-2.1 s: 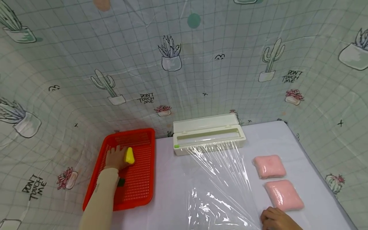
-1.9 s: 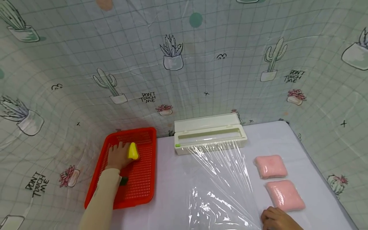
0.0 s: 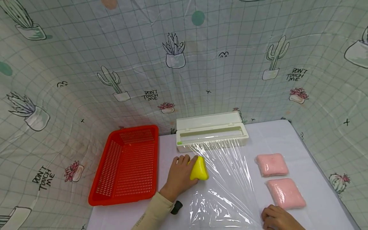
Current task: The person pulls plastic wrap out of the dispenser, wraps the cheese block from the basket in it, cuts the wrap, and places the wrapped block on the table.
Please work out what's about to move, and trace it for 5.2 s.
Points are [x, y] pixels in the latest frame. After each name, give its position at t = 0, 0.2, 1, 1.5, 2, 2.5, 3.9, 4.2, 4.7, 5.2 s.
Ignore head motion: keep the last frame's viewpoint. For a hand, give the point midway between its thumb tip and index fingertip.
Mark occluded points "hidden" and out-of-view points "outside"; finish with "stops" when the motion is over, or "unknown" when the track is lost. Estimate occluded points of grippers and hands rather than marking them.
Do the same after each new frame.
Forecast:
yellow cheese block: [197, 169] [206, 177] [222, 196] [222, 196] [220, 197] [220, 197] [220, 197] [219, 195] [218, 193] [218, 186]
clear plastic wrap sheet: [223, 187] [223, 187] [223, 187] [223, 186] [222, 186] [220, 184] [217, 178] [217, 177] [217, 176] [217, 172]
left hand: [198, 166] [207, 174] [224, 192] [225, 193] [208, 213] [201, 224] [213, 205] [218, 208] [217, 203] [214, 188]
right hand: [264, 227] [264, 227] [264, 227] [265, 227] [266, 225] [261, 219] [236, 201] [225, 206] [225, 200] [224, 184]

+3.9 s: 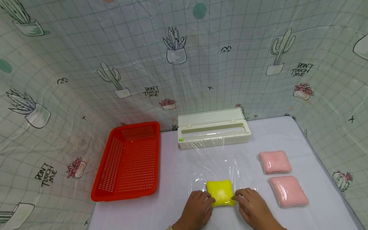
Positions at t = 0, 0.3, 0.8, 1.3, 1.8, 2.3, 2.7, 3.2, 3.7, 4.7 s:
yellow cheese block: [221, 193] [220, 192] [219, 190] [219, 184] [217, 173] [216, 168] [214, 164] [214, 159] stops
clear plastic wrap sheet: [219, 176] [219, 175] [219, 173] [218, 169] [218, 164] [217, 163] [216, 160] [215, 157] stops
left hand: [214, 202] [219, 205] [218, 200] [216, 186] [213, 170] [212, 162] [213, 167] [212, 160] [212, 157] [186, 139]
right hand: [237, 198] [226, 203] [226, 197] [226, 181] [222, 175] [221, 168] [220, 165] [220, 158] [220, 157] [217, 157]

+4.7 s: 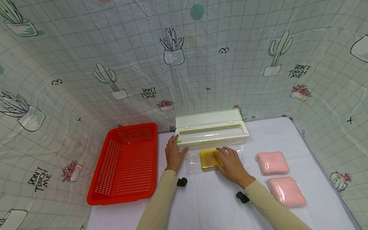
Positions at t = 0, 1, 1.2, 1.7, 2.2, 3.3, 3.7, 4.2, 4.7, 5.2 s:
green slide cutter: [179, 141] [179, 141] [179, 141] [179, 142] [180, 140] [186, 141] [188, 141] [195, 140] [199, 140] [202, 139]
right hand: [215, 159] [189, 146] [185, 144] [182, 142] [182, 140] [188, 140] [189, 139] [196, 139] [200, 138] [203, 138]

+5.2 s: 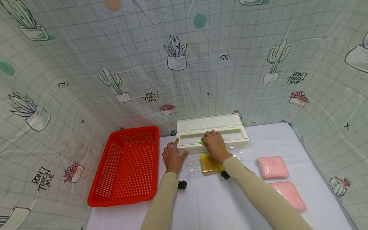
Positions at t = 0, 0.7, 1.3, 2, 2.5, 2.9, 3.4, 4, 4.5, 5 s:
green slide cutter: [202, 142] [207, 142] [209, 142] [211, 141] [212, 141] [213, 141] [214, 141] [214, 141] [222, 140] [230, 139]
right hand: [203, 142] [209, 141] [211, 141] [212, 140] [213, 140] [213, 141] [214, 140] [216, 140] [224, 139] [232, 139]

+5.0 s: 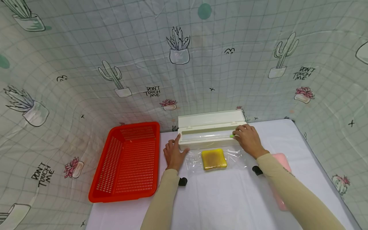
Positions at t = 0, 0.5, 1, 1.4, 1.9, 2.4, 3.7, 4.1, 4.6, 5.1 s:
clear plastic wrap sheet: [216, 158] [216, 158] [216, 158] [216, 158] [216, 158] [215, 159] [214, 160] [215, 160] [214, 160] [213, 170]
green slide cutter: [232, 136] [236, 135] [244, 135] [248, 135] hidden hidden [247, 134] stops
left hand: [186, 140] [186, 140] [186, 140] [186, 140] [186, 140] [191, 149] [189, 159] [201, 157] [211, 162] [208, 162]
right hand: [234, 136] [238, 135] [246, 134] [250, 134] [243, 136] [238, 139] [243, 156] [229, 155] [219, 162] [215, 174]

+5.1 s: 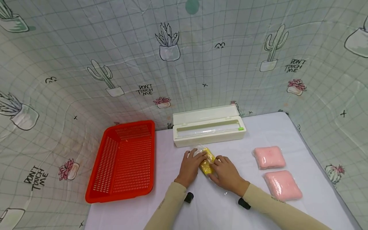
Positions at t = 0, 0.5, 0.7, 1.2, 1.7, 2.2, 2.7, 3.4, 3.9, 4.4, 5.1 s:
yellow cheese block: [207, 162] [208, 161] [207, 161] [207, 160] [207, 161] [207, 161] [207, 161] [207, 163] [210, 173] stops
clear plastic wrap sheet: [209, 165] [212, 170] [212, 169] [210, 165] [207, 160] [207, 160] [206, 160] [206, 161] [209, 171] [210, 172] [211, 173]
left hand: [203, 158] [204, 163] [205, 173] [210, 175] [204, 161] [205, 162] [209, 167] [207, 169] [209, 178] [199, 160] [204, 162]
right hand: [211, 169] [224, 168] [225, 170] [222, 171] [218, 161] [218, 160] [213, 164] [213, 167] [211, 176] [209, 154] [214, 160]

